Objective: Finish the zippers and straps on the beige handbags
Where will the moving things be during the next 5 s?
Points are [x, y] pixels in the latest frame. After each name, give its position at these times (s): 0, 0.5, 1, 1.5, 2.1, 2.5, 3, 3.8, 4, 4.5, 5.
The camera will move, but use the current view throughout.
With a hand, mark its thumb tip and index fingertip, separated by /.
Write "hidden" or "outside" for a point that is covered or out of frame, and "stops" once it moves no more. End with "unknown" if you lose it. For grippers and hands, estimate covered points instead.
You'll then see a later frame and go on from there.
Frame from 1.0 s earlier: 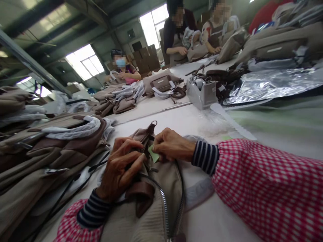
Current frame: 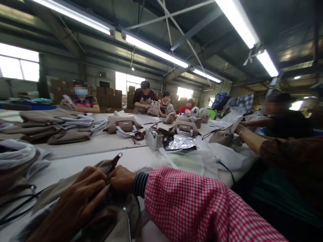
beige ribbed handbag: [101, 215] [98, 219] outside outside outside outside outside [100, 234] [102, 232] outside outside
right hand: [111, 186]/[108, 187] [106, 190]/[105, 180] [109, 195]/[102, 191] [109, 207]/[112, 200] [111, 206]/[115, 206] [114, 189]/[114, 190] [113, 179]/[112, 178] [116, 175]/[113, 176] [126, 169]/[119, 168] [154, 161]/[154, 163] [155, 158]/[158, 161]

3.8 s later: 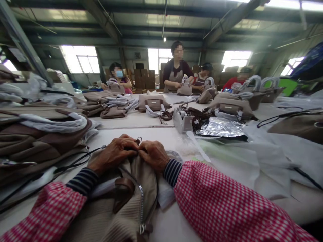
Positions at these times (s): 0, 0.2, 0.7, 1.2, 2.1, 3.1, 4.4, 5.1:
beige ribbed handbag: [124, 198] [124, 198] [121, 204] [121, 207] [121, 207] [127, 198] [126, 181] [128, 181]
right hand: [139, 152]/[137, 152] [147, 148]/[141, 147] [179, 145]/[180, 147] [180, 142]/[184, 146] [193, 156]/[199, 163] [196, 141]/[199, 142] [205, 112]/[205, 113] [199, 110]/[199, 112]

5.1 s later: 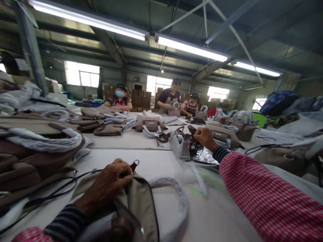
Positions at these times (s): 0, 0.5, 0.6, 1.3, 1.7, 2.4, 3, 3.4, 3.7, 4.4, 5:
beige ribbed handbag: [121, 218] outside outside outside outside outside outside stops
coiled brown leather strap: [192, 143] [168, 201] [170, 213] [184, 201] stops
left hand: [132, 174]/[131, 179] [127, 179]/[128, 180] stops
right hand: [196, 136]/[196, 138] [186, 219]/[185, 238] [183, 226]/outside [200, 201]/[205, 211] [171, 177]/[174, 180] [159, 168]/[163, 172] [161, 169]/[162, 174] [157, 174]/[159, 178] [162, 168]/[163, 172] [159, 170]/[162, 174] [158, 169]/[162, 173]

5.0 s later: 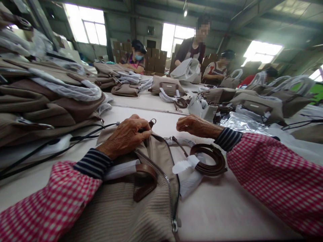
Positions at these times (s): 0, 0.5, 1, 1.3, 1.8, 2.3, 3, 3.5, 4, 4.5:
beige ribbed handbag: [140, 192] [139, 192] [140, 191] [143, 190] [145, 192] [145, 193] [145, 193] [144, 194] [142, 192] [142, 174]
coiled brown leather strap: [207, 159] [208, 161] [208, 165] [207, 164] [189, 167] [186, 167] [186, 168] [183, 171] stops
left hand: [150, 131]/[150, 134] [151, 131]/[150, 134] [148, 129]/[149, 133] [148, 128]/[149, 133] [147, 128]/[149, 134] [147, 129]/[148, 135] [148, 129]/[148, 135] [149, 131]/[151, 136] [144, 135]/[151, 135] [149, 134]/[150, 138]
right hand: [179, 130]/[182, 134] [173, 136]/[171, 138] [172, 136]/[172, 140] [175, 133]/[175, 135] [158, 134]/[158, 137] [154, 135]/[155, 138] [153, 136]/[154, 139] [152, 137]/[152, 135] [151, 138]/[153, 143] [153, 138]/[155, 141]

